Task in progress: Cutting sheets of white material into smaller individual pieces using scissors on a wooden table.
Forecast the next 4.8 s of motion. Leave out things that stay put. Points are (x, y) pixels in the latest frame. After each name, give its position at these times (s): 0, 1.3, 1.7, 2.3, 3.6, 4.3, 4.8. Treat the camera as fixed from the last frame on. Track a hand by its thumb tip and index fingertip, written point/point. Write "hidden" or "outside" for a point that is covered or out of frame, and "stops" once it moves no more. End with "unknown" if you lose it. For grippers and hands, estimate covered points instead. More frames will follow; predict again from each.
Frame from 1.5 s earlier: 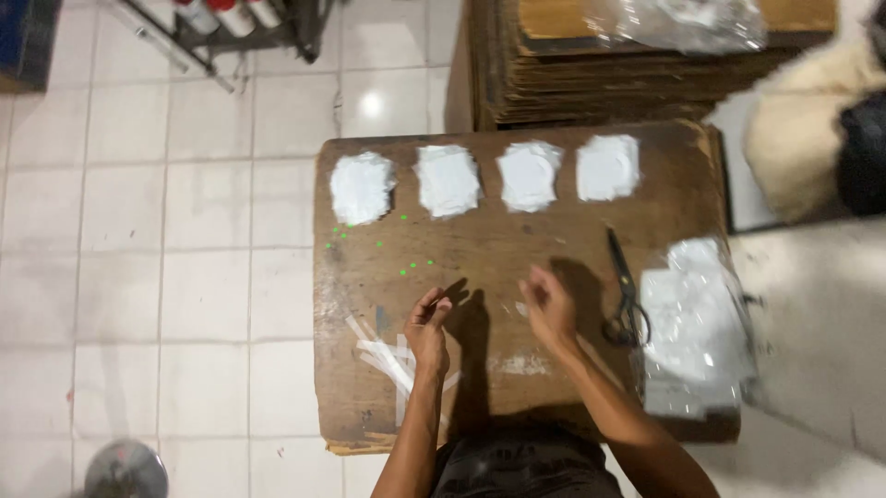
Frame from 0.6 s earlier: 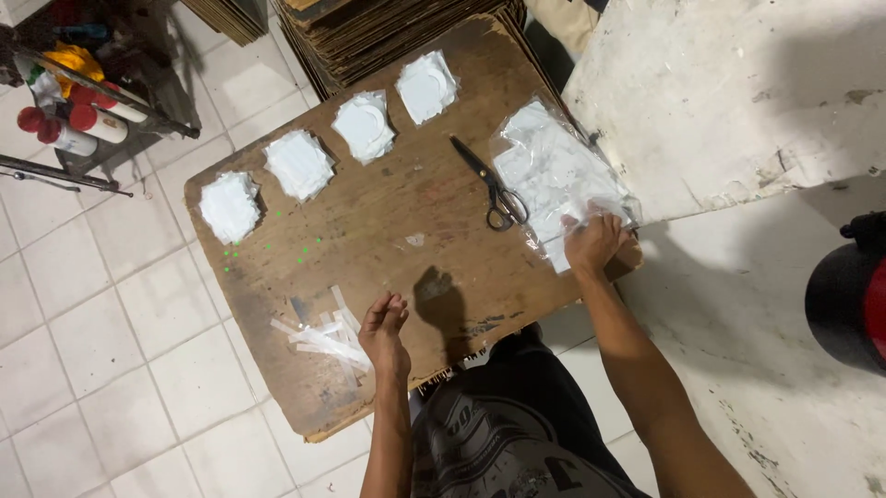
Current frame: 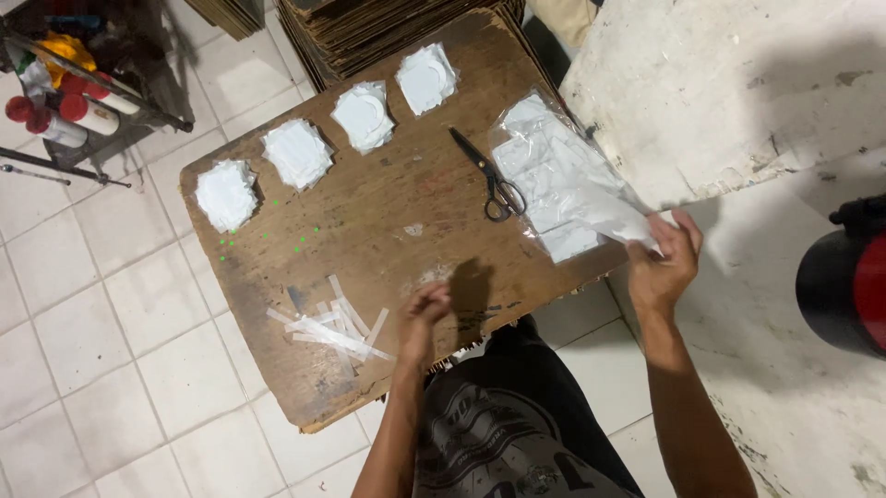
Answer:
black scissors: (491, 178) (491, 178) (491, 178) (490, 169) (432, 255) (431, 253) (427, 230)
clear sheet with jagged white shapes: (609, 210) (359, 242) (378, 238) (386, 240) (374, 235) (376, 237) (356, 234)
left hand: (449, 299)/(440, 282) (352, 233)/(352, 213) (416, 254)/(417, 239) (424, 236)/(413, 232) (418, 225)/(403, 224) (421, 229)/(406, 227) (398, 225)/(378, 218)
right hand: (624, 239)/(650, 220) (380, 201)/(382, 186) (423, 230)/(433, 226) (506, 212)/(508, 187) (436, 264)/(446, 261) (434, 267)/(443, 255) (432, 236)/(438, 231)

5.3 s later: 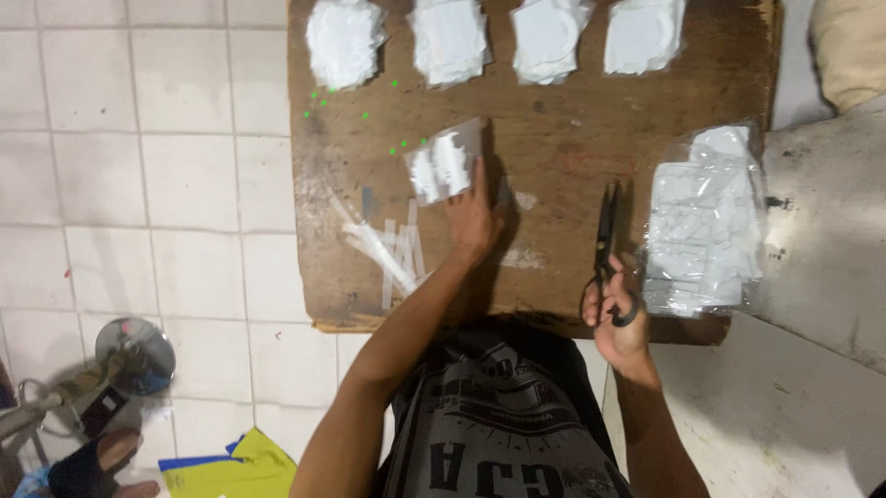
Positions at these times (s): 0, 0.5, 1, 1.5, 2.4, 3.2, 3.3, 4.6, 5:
black scissors: (606, 256) (554, 243) (616, 181) (618, 188) (556, 238) (551, 227) (551, 225) (565, 264) (549, 245)
clear sheet with jagged white shapes: (444, 162) (406, 204) (520, 198) (520, 185) (521, 186) (518, 186) (519, 186) (537, 182) (539, 183)
left hand: (501, 204)/(478, 152) (469, 241)/(436, 200) (520, 218)/(500, 192) (538, 203)/(519, 183) (540, 202)/(520, 184) (541, 203)/(520, 185) (540, 203)/(519, 185) (535, 201)/(511, 180) (535, 202)/(517, 184)
right hand: (619, 274)/(608, 256) (532, 265)/(563, 225) (570, 214)/(627, 180) (590, 228)/(616, 210) (547, 276)/(547, 265) (540, 259)/(544, 251) (540, 256)/(545, 247) (571, 297)/(567, 279) (550, 270)/(546, 264)

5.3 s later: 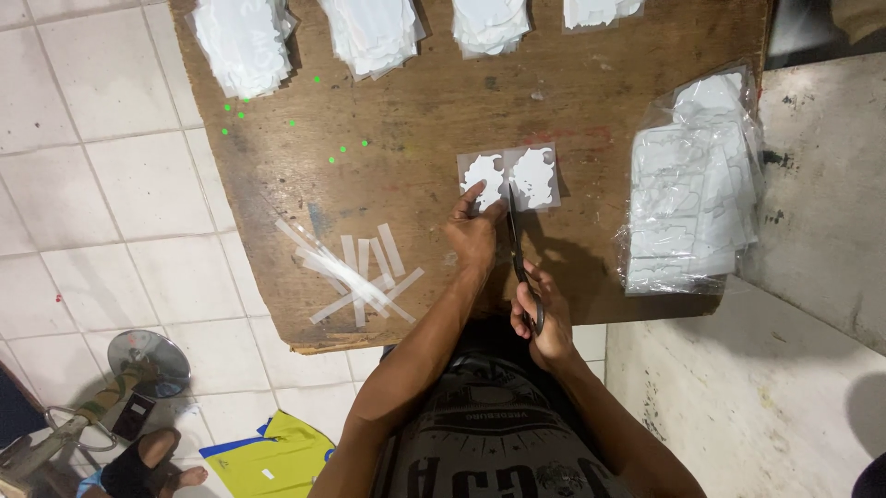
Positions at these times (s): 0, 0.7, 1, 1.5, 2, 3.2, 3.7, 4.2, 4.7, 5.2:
black scissors: (519, 260) (517, 243) (527, 209) (618, 181) (611, 187) stops
clear sheet with jagged white shapes: (507, 178) (503, 182) (486, 196) (436, 221) (426, 242) (454, 195) (462, 172) (416, 151) (366, 15) (370, 22)
small cut piece with one white shape: (537, 180) (537, 180) (537, 180) (537, 180) (516, 193) (448, 171) (473, 121) (491, 4) stops
small cut piece with one white shape: hidden hidden (535, 179) (535, 179) (517, 192) outside stops
left hand: (503, 200)/(481, 181) (504, 206)/(483, 186) (503, 215)/(481, 193) (454, 240)/(428, 215) (443, 251)/(419, 227) (451, 203)/(448, 195) (467, 182)/(461, 168) (426, 178)/(416, 157) (395, 186)/(370, 164) (395, 216)/(380, 196)
right hand: (523, 282)/(523, 265) (515, 264)/(521, 247) (527, 230)/(530, 212) (593, 224)/(612, 197) (517, 210)/(519, 177) (616, 2)/outside (495, 117)/(496, 108) (470, 70)/(481, 66) (392, 21)/(400, 2) (564, 276)/(573, 269)

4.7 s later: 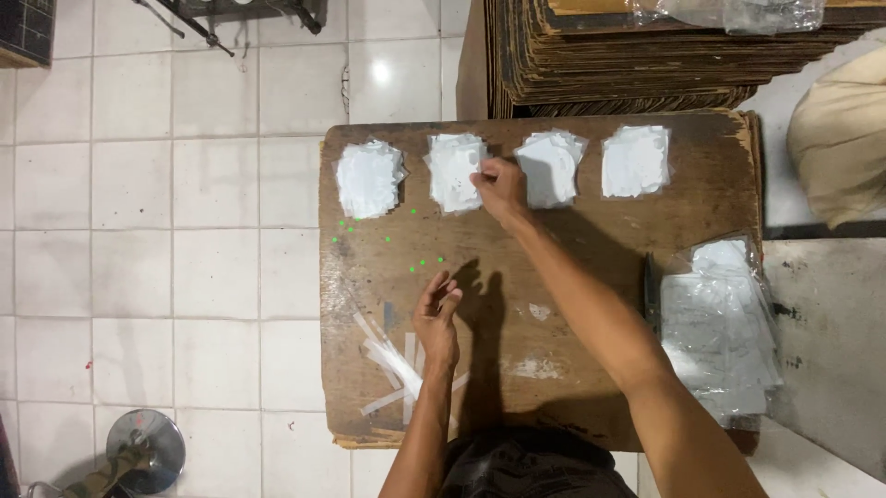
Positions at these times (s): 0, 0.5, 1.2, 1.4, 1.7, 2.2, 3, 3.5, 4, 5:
black scissors: (651, 297) (651, 297) (651, 297) (651, 297) (651, 297) (651, 297) (651, 297) (644, 314) (593, 384) (537, 410)
clear sheet with four oblong white shapes: hidden hidden (714, 344) (715, 356) (713, 389) (750, 493) (496, 293) (506, 288) (502, 281) (497, 283)
left hand: (459, 293)/(441, 273) (454, 318)/(443, 300) (502, 380)/(492, 360) (501, 386)/(493, 367) (521, 389)/(513, 369) (577, 445)/(578, 425) (520, 351)/(508, 336) stops
right hand: (472, 176)/(479, 164) (599, 393)/(608, 386) (683, 397)/(713, 406) (702, 400)/(726, 408) (736, 423)/(740, 426) outside (572, 366)/(583, 359) (620, 352)/(643, 331) (584, 410)/(592, 388) (531, 430)/(529, 419)

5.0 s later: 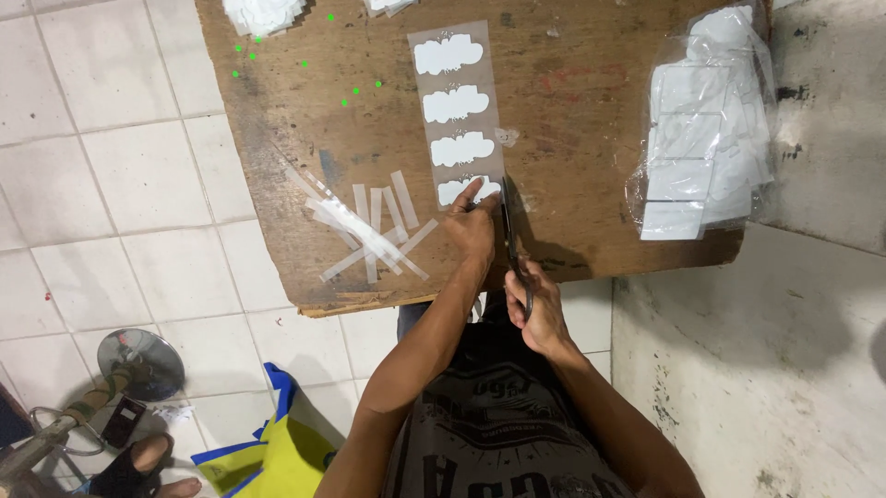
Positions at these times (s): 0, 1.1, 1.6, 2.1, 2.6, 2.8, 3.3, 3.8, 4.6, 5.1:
black scissors: (514, 249) (518, 203) (516, 181) (513, 152) (510, 116) (517, 106) (440, 126) (417, 144) (594, 100) (587, 90)
clear sheet with four oblong white shapes: (458, 118) (463, 130) (465, 132) (467, 140) (467, 148) (444, 182) (156, 319) (364, 248) (478, 136) (468, 135)
long thin clear offcut strip: hidden hidden hidden hidden hidden (498, 114) (473, 105) (369, 140) stops
left hand: (498, 191)/(481, 178) (505, 202)/(490, 189) (503, 207)/(484, 191) (504, 216)/(483, 198) (506, 226)/(484, 206) (476, 245)/(454, 221) (186, 360)/(135, 350) (378, 298)/(356, 273) (427, 186)/(438, 160) (528, 187)/(523, 161)
right hand: (509, 272)/(506, 263) (512, 224)/(511, 216) (512, 199)/(512, 194) (510, 170)/(508, 171) (512, 134)/(511, 137) (524, 123)/(521, 120) (465, 169)/(455, 125) (454, 179)/(439, 159) (561, 139)/(593, 114) (548, 139)/(593, 108)

